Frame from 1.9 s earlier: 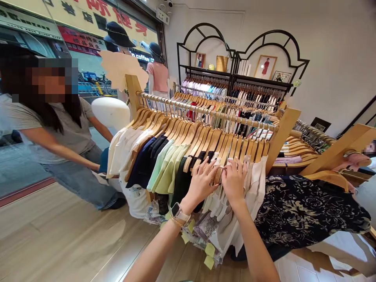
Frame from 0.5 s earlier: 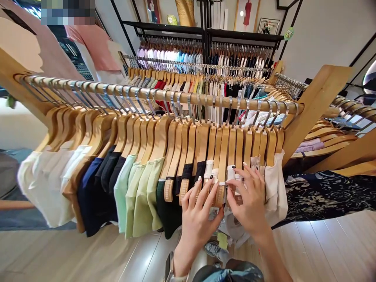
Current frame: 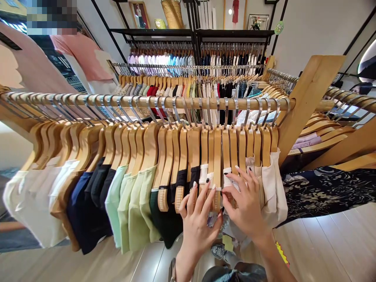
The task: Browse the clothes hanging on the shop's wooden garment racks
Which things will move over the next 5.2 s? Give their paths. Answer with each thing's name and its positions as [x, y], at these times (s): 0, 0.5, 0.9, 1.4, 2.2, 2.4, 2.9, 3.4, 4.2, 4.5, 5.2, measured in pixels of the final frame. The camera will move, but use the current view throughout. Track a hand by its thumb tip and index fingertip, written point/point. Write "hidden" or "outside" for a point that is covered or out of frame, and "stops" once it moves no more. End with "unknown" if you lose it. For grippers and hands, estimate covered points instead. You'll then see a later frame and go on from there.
left hand: [217, 208]/[215, 187] [218, 210]/[218, 190] [216, 213]/[220, 196] [216, 229]/[221, 212] [222, 216]/[222, 215] [223, 217]/[222, 214] [223, 219]/[223, 213] [230, 249]/[232, 241] outside outside outside
right hand: [227, 192]/[224, 193] [231, 193]/[224, 192] [232, 199]/[224, 195] [235, 210]/[227, 201] [232, 223]/[223, 217] [234, 218]/[225, 208] [228, 239]/[217, 224] [243, 257]/[232, 254] outside outside [280, 193]/[280, 167]

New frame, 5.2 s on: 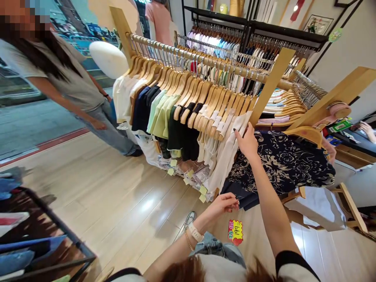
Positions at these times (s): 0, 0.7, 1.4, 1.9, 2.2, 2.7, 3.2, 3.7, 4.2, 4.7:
left hand: [238, 199]/[236, 203] [206, 182]/[205, 188] [188, 169]/[185, 172] unknown
right hand: [236, 131]/[246, 123] [243, 117]/[245, 120] [201, 63]/[204, 53] [181, 59]/[186, 56] [183, 59]/[187, 58] [182, 58]/[186, 55] [198, 57]/[201, 42] [199, 66]/[205, 60] [207, 70]/[212, 61] [206, 68]/[211, 59]

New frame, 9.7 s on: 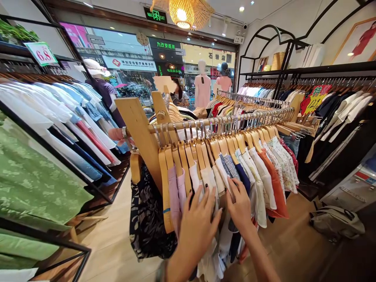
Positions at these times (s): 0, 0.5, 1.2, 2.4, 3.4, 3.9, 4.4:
left hand: [215, 205]/[215, 187] [208, 124]/[207, 123] [213, 125]/[216, 115] [211, 134]/[212, 115] outside unknown
right hand: [230, 191]/[227, 177] [229, 192]/[225, 179] [228, 190]/[225, 176] [219, 177]/[212, 163] [98, 250]/[131, 222] [79, 245]/[75, 237] [118, 170]/[116, 164]

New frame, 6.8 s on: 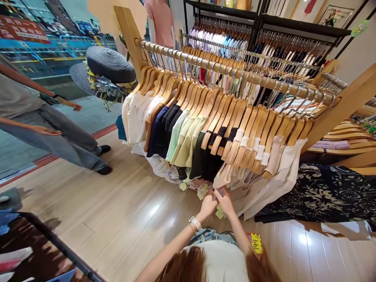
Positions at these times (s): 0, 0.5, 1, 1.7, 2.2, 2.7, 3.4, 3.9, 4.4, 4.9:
cream tank top on wooden hanger: [226, 171] [219, 173] [225, 176] [226, 185] [223, 176] [223, 174] [224, 172] stops
left hand: [218, 196]/[217, 190] [211, 199]/[211, 199] [212, 200]/[212, 196] [206, 196]/[206, 198] [207, 201]/[208, 203] [213, 197]/[211, 196] [212, 190]/[212, 185] [214, 192]/[215, 186] [215, 193]/[213, 190] [217, 190]/[217, 191]

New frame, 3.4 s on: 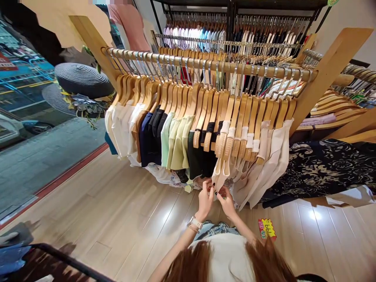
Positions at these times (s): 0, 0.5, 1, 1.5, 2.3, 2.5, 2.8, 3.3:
left hand: [212, 186]/[212, 181] [214, 188]/[214, 182] [216, 188]/[213, 186] [217, 185]/[218, 185] [206, 182]/[207, 181] [205, 182]/[206, 180] [210, 185]/[209, 183] [207, 184]/[207, 183]
right hand: [218, 193]/[218, 189] [223, 189]/[221, 187] [222, 189]/[221, 188] [223, 187]/[222, 187] [221, 177]/[220, 181] [216, 182]/[216, 184] [213, 184]/[213, 185] [215, 186]/[214, 187]

